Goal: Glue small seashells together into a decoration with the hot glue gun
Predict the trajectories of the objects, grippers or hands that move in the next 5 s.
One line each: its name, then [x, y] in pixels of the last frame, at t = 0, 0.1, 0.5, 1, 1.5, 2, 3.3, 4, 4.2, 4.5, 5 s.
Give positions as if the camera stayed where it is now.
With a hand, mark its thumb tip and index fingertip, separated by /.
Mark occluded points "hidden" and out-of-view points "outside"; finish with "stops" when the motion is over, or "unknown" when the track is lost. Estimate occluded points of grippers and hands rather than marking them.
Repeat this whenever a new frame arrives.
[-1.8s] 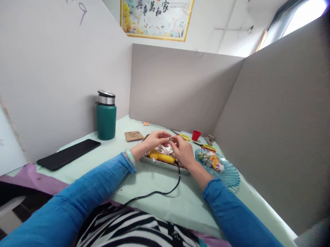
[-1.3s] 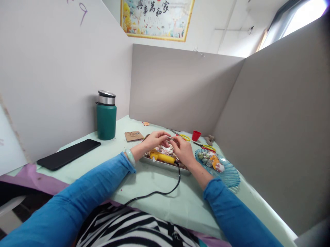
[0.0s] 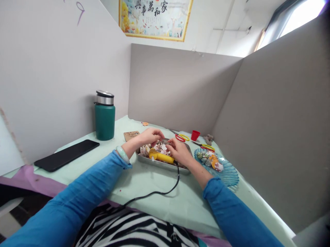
yellow hot glue gun: [160, 157] [160, 157] [160, 156] [173, 136] [169, 134] [165, 132] hidden [163, 132] stops
left hand: [160, 139]/[164, 140] [158, 138]/[162, 138] [156, 134]/[160, 133] [167, 140]/[165, 139] [177, 141]/[172, 145] [172, 136]/[171, 138] unknown
right hand: [168, 146]/[167, 144] [166, 148]/[165, 146] [165, 149]/[164, 149] [179, 134]/[175, 133] [177, 134]/[177, 133] [177, 134]/[177, 133] [177, 138]/[177, 139] stops

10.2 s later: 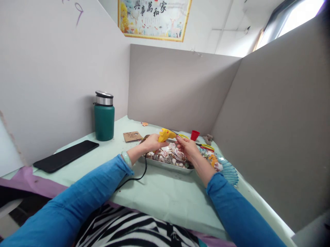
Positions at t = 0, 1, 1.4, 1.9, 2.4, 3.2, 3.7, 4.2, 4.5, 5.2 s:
yellow hot glue gun: [164, 135] [158, 143] [159, 144] [157, 148] stops
left hand: [169, 144]/[164, 147] [158, 149]/[153, 142] [160, 147]/[156, 140] [156, 140]/[159, 137] [163, 138]/[163, 137] [166, 137]/[166, 136] [167, 138]/[165, 138] [169, 139]/[166, 139] stops
right hand: [176, 138]/[177, 140] [176, 138]/[177, 141] [175, 139]/[176, 141] [172, 140]/[173, 141] [172, 140]/[173, 141] [171, 141]/[172, 140] [172, 141]/[172, 140] [171, 140]/[172, 140] [170, 141]/[171, 141] [169, 142]/[169, 143]

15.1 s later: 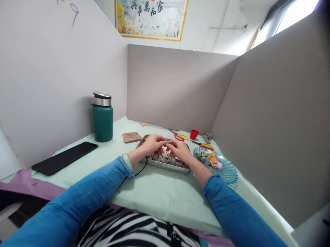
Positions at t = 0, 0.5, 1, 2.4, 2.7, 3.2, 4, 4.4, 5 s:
left hand: [167, 142]/[167, 143] [167, 143]/[168, 144] [167, 143]/[168, 144] [168, 142]/[168, 144] [167, 143]/[167, 145] [165, 142]/[166, 143] [166, 142]/[165, 141] [164, 143]/[164, 144] [161, 160]/[163, 159]
right hand: [167, 145]/[167, 147] [167, 145]/[167, 148] [167, 146]/[167, 148] [167, 146]/[166, 148] [167, 146]/[165, 148] [167, 145]/[166, 145] [167, 144]/[167, 146] [171, 140]/[171, 142] [171, 140]/[171, 142]

